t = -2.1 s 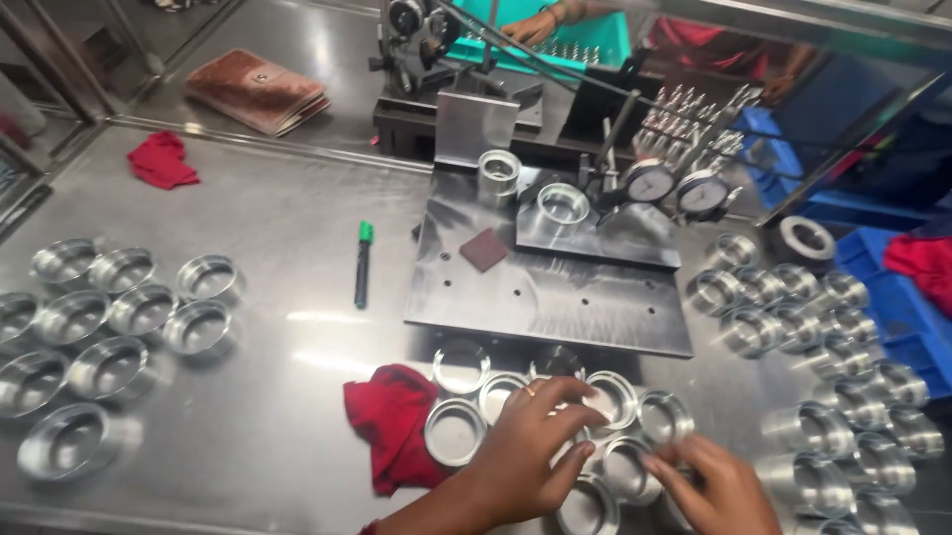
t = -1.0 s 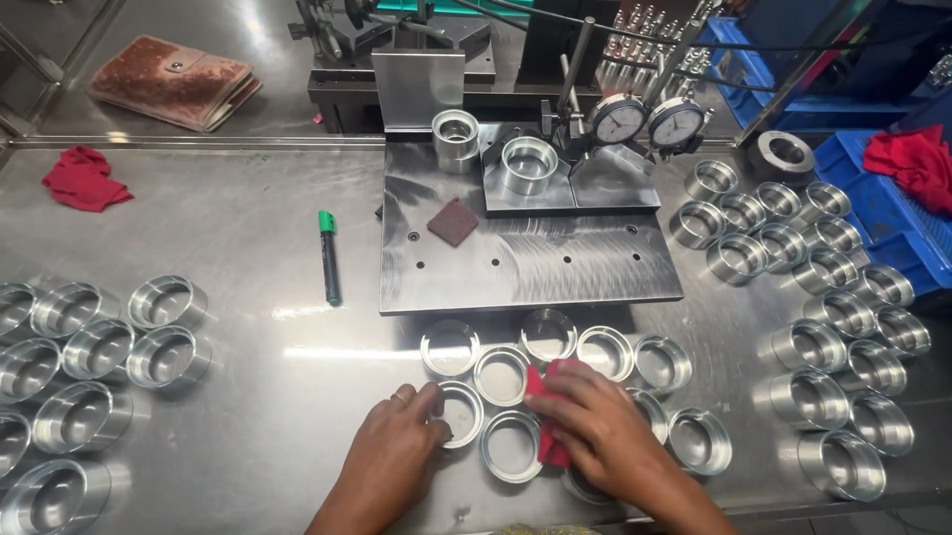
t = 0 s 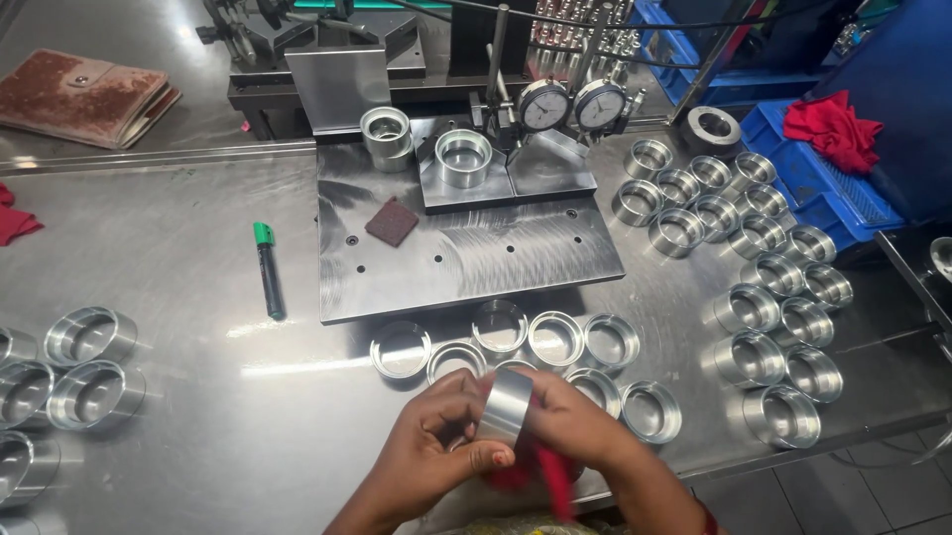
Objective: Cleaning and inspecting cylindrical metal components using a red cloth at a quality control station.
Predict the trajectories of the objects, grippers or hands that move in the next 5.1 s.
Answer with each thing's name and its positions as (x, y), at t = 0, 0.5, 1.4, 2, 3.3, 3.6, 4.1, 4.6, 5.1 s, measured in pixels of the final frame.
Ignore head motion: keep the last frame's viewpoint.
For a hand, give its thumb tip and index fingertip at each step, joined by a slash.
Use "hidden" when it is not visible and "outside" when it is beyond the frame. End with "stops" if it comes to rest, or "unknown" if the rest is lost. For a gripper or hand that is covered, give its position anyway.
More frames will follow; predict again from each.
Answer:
red cloth: (543, 470) (574, 413) (519, 373) (487, 406) (543, 417) (542, 419) (527, 403) (509, 397) (506, 396)
shiny metal ring: (506, 407) (495, 400) (267, 412) stops
shiny metal ring: (400, 349) (400, 349) (395, 373) (466, 411) (499, 397) (504, 399) (492, 401) (454, 389) (332, 385)
left hand: (509, 463)/(486, 448) (450, 424)/(473, 355) (401, 397)/(400, 381) (499, 458)/(489, 425) (471, 463)/(481, 390) (477, 443)/(484, 394) (473, 439)/(471, 420) (435, 416)/(455, 408) (331, 403)/(349, 389)
right hand: (504, 411)/(480, 392) (553, 438)/(536, 399) (555, 394)/(519, 356) (486, 423)/(460, 387) (528, 415)/(502, 356) (519, 406)/(502, 355) (503, 402)/(488, 357) (491, 410)/(477, 354) (526, 399)/(489, 333)

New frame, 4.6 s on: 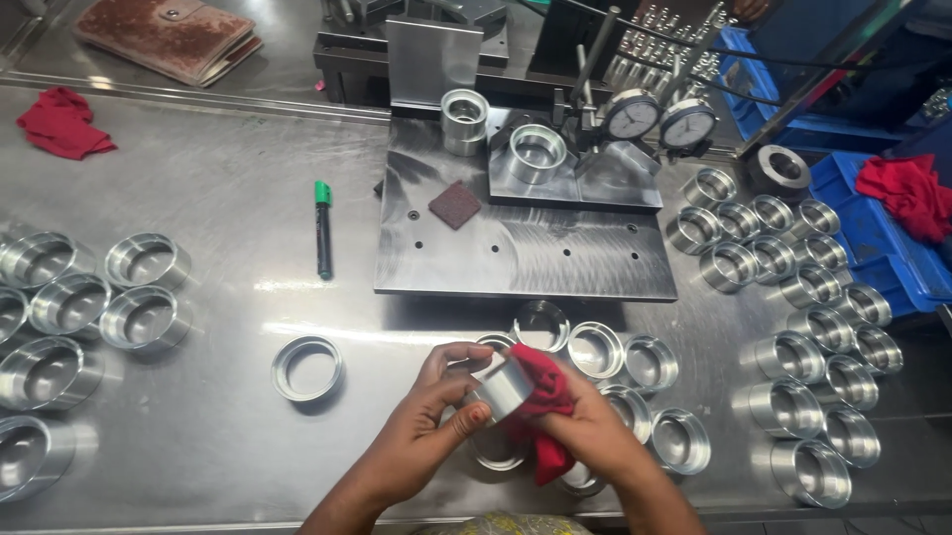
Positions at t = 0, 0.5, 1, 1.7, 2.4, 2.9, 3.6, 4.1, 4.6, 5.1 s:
red cloth: (544, 404) (540, 405) (574, 381) stops
maroon abrasive pad: (455, 205) (455, 205) (456, 205) (517, 429) (583, 463) (597, 481) (581, 465) (578, 467) (582, 480) (591, 501)
shiny metal ring: (501, 386) (383, 359) (352, 357) (471, 402) (543, 417) (550, 427) (566, 421) (561, 422) (560, 424) (555, 442)
left hand: (485, 410)/(500, 406) (378, 377)/(393, 367) (313, 365)/(337, 369) (424, 344)/(456, 401) (495, 334)/(534, 405) (513, 339)/(539, 416) (566, 357)/(569, 394) (553, 360)/(547, 408) (547, 358)/(546, 412) (521, 359)/(535, 424)
right hand: (527, 414)/(519, 356) (571, 409)/(545, 338) (460, 217)/(439, 183) (511, 421)/(505, 379) (579, 434)/(552, 445) (589, 443)/(562, 462) (577, 439)/(562, 454) (569, 442)/(555, 453) (568, 445)/(550, 450) (581, 467)/(552, 454)

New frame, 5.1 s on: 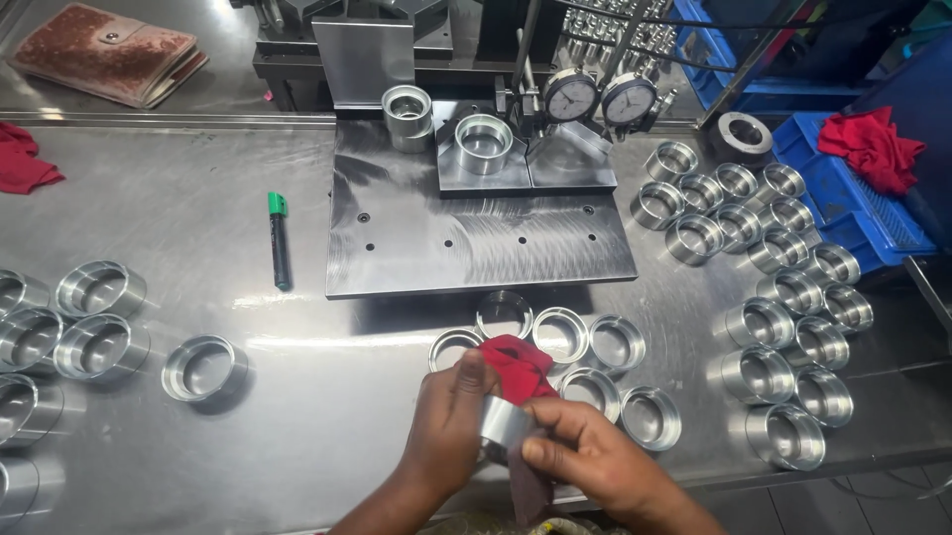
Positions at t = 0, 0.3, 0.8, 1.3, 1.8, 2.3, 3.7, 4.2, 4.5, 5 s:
red cloth: (516, 367) (516, 367) (516, 367) (516, 367) (516, 367) hidden (625, 418) (593, 448) (556, 398) (529, 380)
maroon abrasive pad: (530, 479) (531, 446) (520, 434) (459, 329) (402, 230) stops
shiny metal ring: (504, 425) (500, 421) (480, 403) (467, 392) (428, 383) (420, 343) (562, 404) (490, 418) (410, 416) (286, 417)
left hand: (463, 347)/(488, 409) (468, 354)/(493, 411) (490, 357)/(490, 396) (425, 346)/(475, 369) (378, 338)/(412, 376) (423, 346)/(411, 337) (527, 449)/(538, 417) (492, 461)/(489, 336) (439, 460)/(405, 342) (442, 482)/(451, 447)
right hand: (530, 446)/(507, 436) (535, 407)/(527, 434) (518, 396)/(522, 423) (504, 399)/(508, 419) (475, 228)/(473, 187) (502, 367)/(499, 320) (586, 433)/(562, 386) (549, 468)/(529, 416) (548, 419)/(542, 350) (530, 414)/(532, 351)

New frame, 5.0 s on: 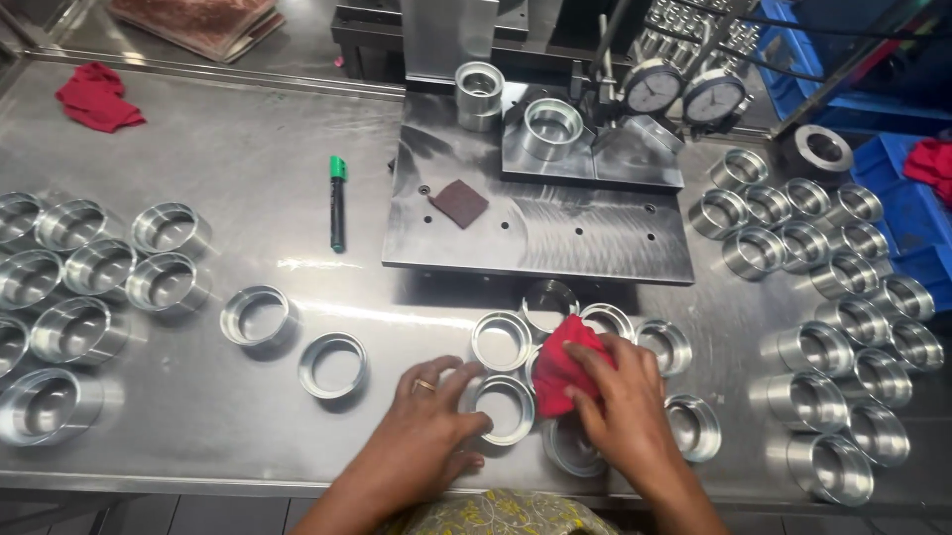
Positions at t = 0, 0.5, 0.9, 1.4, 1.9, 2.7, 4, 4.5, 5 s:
red cloth: (568, 367) (527, 397) (546, 387) (639, 429) (601, 379) (576, 369) (609, 447) (607, 468) (610, 414)
shiny metal ring: (501, 410) (509, 420) (523, 416) (577, 379) (463, 404) (419, 389) stops
shiny metal ring: (501, 342) (501, 342) (501, 342) (501, 342) (501, 342) (571, 399) (602, 375) (603, 379) (596, 407)
left hand: (473, 454)/(485, 421) (535, 471)/(545, 425) (551, 460)/(551, 424) (527, 403)/(556, 364) (482, 448)/(470, 358) (566, 445)/(565, 417) (585, 424)/(575, 389) (595, 435)/(558, 411) (571, 474)/(563, 429)
right hand: (565, 401)/(574, 339) (520, 443)/(501, 412) (538, 428)/(519, 401) (627, 435)/(610, 366) (615, 415)/(580, 344) (556, 389)/(543, 362) (607, 398)/(588, 355) (608, 404)/(564, 372) (602, 401)/(580, 364)

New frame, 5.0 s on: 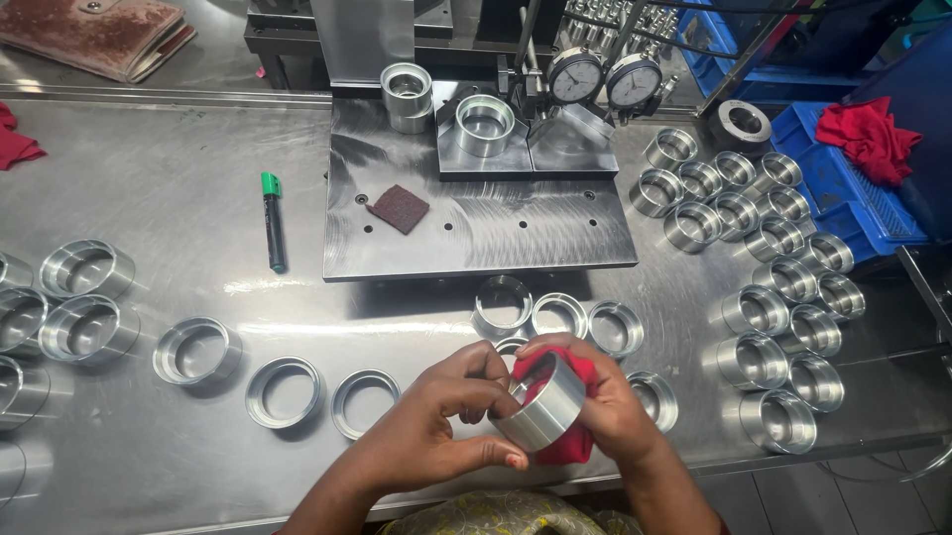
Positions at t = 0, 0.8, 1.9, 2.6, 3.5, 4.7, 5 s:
red cloth: (562, 404) (576, 359) (559, 440) (616, 411) (610, 382) (604, 468) (614, 456)
shiny metal ring: (538, 403) (444, 356) (346, 329) stops
shiny metal ring: (503, 303) (503, 303) (532, 396) (536, 371) (408, 339) stops
shiny metal ring: (512, 354) (512, 354) hidden hidden (519, 377) (548, 405) (562, 400)
left hand: (524, 472)/(515, 427) (474, 393)/(452, 301) (527, 447)/(510, 425) (485, 394)/(511, 350) (480, 404)/(510, 371) (540, 471)/(527, 442) (543, 470)/(538, 437)
right hand: (553, 393)/(529, 359) (594, 388)/(557, 326) (521, 385)/(498, 344) (594, 421)/(576, 366) (598, 394)/(609, 345) (573, 431)/(544, 389) (589, 426)/(561, 373)

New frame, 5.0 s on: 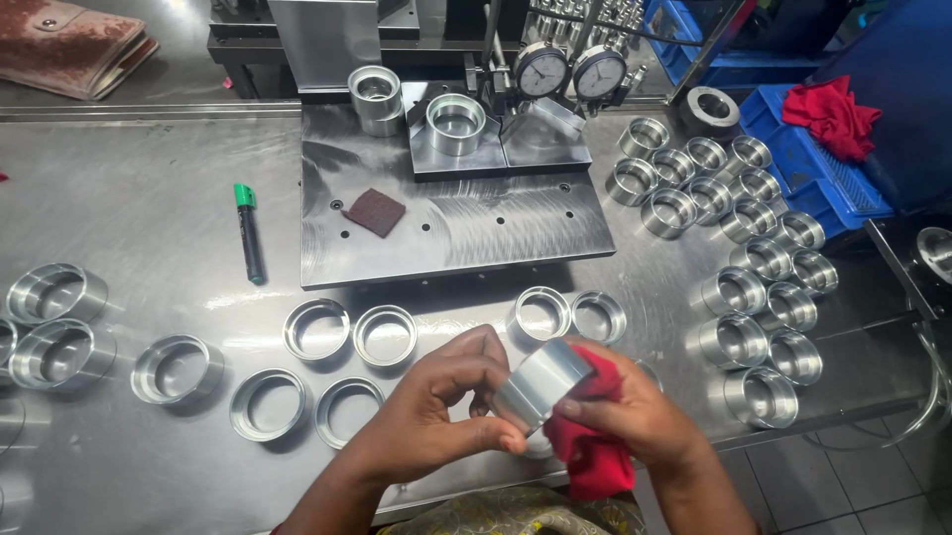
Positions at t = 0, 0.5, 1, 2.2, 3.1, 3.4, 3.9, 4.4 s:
red cloth: (592, 434) (564, 478) (560, 479) (217, 387) (423, 404) stops
maroon abrasive pad: (375, 213) (375, 213) (375, 213) (375, 213) (365, 282) (408, 408) (477, 442) (486, 451)
shiny metal ring: (350, 413) (350, 413) (350, 413) (270, 406) (224, 429) stops
shiny metal ring: (385, 336) (385, 336) (385, 336) (253, 324) (225, 345) stops
shiny metal ring: (541, 385) (543, 398) (532, 403) (218, 408) (311, 432) (366, 427) (432, 433) (439, 444)
left hand: (522, 452)/(517, 421) (545, 462)/(537, 421) (529, 414)/(520, 413) (211, 432)/(236, 424) (256, 388)/(288, 435) (319, 376)/(354, 422) (382, 366)/(418, 421) (388, 362)/(428, 427)
right hand: (569, 409)/(542, 359) (538, 417)/(511, 410) (534, 407)/(503, 403) (308, 440)/(223, 330) (367, 288)/(376, 258) (404, 423)/(398, 396) (474, 444)/(464, 459) (475, 452)/(464, 473)

